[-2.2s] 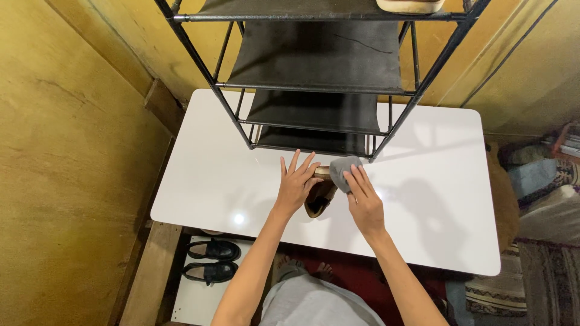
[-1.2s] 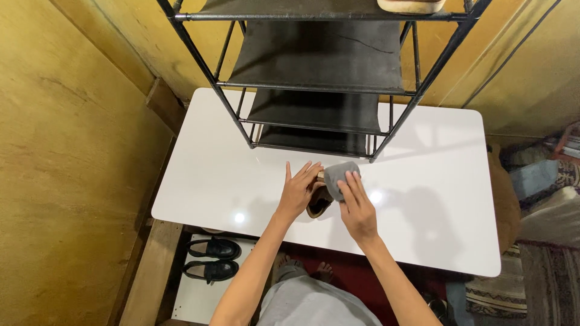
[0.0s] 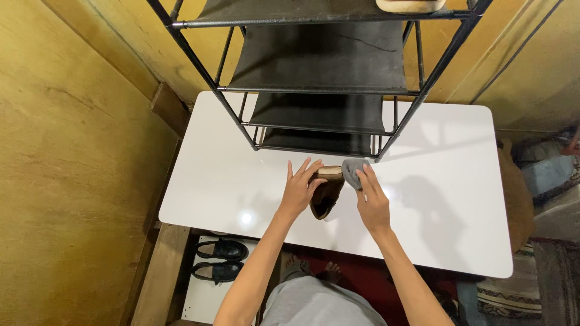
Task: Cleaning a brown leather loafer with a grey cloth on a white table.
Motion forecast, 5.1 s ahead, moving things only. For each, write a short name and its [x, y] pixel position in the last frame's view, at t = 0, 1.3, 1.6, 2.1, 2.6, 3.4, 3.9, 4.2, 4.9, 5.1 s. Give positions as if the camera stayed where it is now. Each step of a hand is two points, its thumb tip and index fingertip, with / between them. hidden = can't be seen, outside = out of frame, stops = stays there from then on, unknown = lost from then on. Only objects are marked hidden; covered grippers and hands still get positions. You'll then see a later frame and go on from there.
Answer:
grey cloth: [354, 172] [334, 171] [356, 169] [339, 169] [344, 171] [343, 173] [339, 175] [347, 172] [350, 171] [342, 175]
right hand: [359, 188]/[358, 172] [338, 190]/[329, 178] [358, 183]/[360, 163] [340, 189]/[337, 172] [345, 186]/[350, 167] [348, 190]/[346, 172] [343, 193]/[339, 174] [352, 187]/[355, 169] [353, 187]/[356, 168] [347, 191]/[348, 172]

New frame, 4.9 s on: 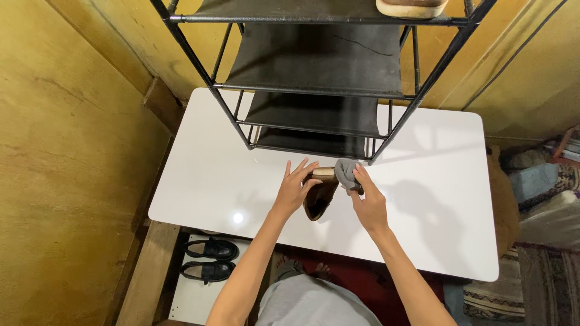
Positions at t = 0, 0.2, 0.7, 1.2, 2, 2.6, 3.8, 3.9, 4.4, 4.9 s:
right hand: [350, 189]/[353, 170] [344, 193]/[346, 173] [347, 189]/[348, 171] [342, 194]/[341, 176] [347, 187]/[350, 169] [341, 192]/[340, 174] [342, 193]/[340, 174] [344, 188]/[346, 170] stops

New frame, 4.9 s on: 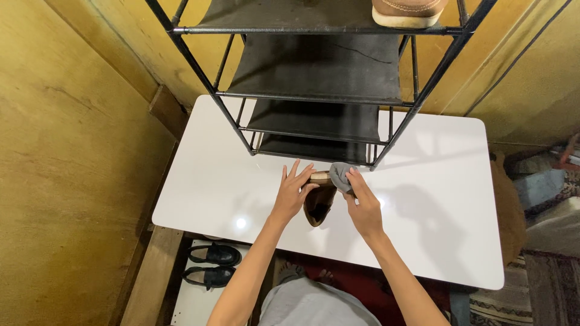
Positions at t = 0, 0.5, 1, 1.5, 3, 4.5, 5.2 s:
right hand: [344, 192]/[346, 173] [339, 200]/[335, 183] [346, 195]/[350, 176] [346, 195]/[346, 176] [343, 193]/[337, 177] [346, 195]/[345, 178] [339, 197]/[339, 178]

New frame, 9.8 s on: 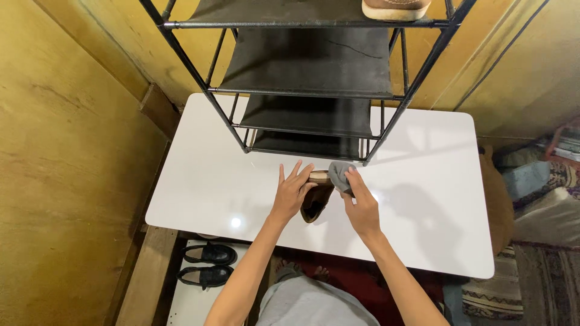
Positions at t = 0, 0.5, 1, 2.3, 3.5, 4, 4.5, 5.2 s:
grey cloth: [341, 176] [329, 179] [339, 175] [342, 177] [321, 176] [335, 169] [328, 171] [329, 176]
right hand: [344, 191]/[344, 174] [330, 198]/[326, 182] [344, 193]/[339, 175] [343, 191]/[347, 173] [323, 194]/[315, 182] [338, 186]/[337, 170] [331, 189]/[332, 166] [334, 193]/[333, 170]

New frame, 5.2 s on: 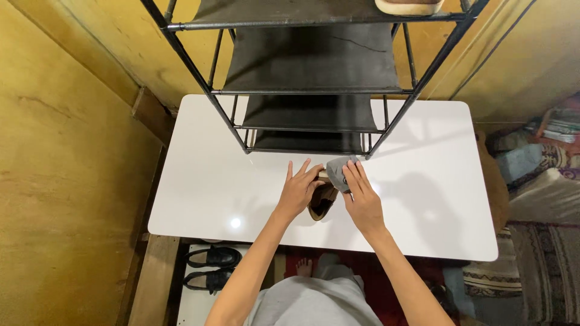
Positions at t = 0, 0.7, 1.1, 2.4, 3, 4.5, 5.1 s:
brown leather loafer: [322, 194] [326, 192] [325, 194] [298, 191] [296, 191] [305, 178] [307, 173]
grey cloth: [341, 172] [342, 171] [340, 170] [307, 172] [309, 168] [319, 151] [319, 153]
left hand: [317, 180]/[322, 165] [320, 180]/[326, 163] [319, 180]/[323, 164] [293, 177]/[295, 161] [294, 177]/[295, 160] [301, 157]/[301, 142] [304, 161]/[304, 147]
right hand: [346, 189]/[345, 166] [347, 189]/[343, 168] [345, 186]/[342, 166] [318, 191]/[307, 170] [319, 187]/[310, 167] [325, 166]/[325, 144] [326, 170]/[321, 148]

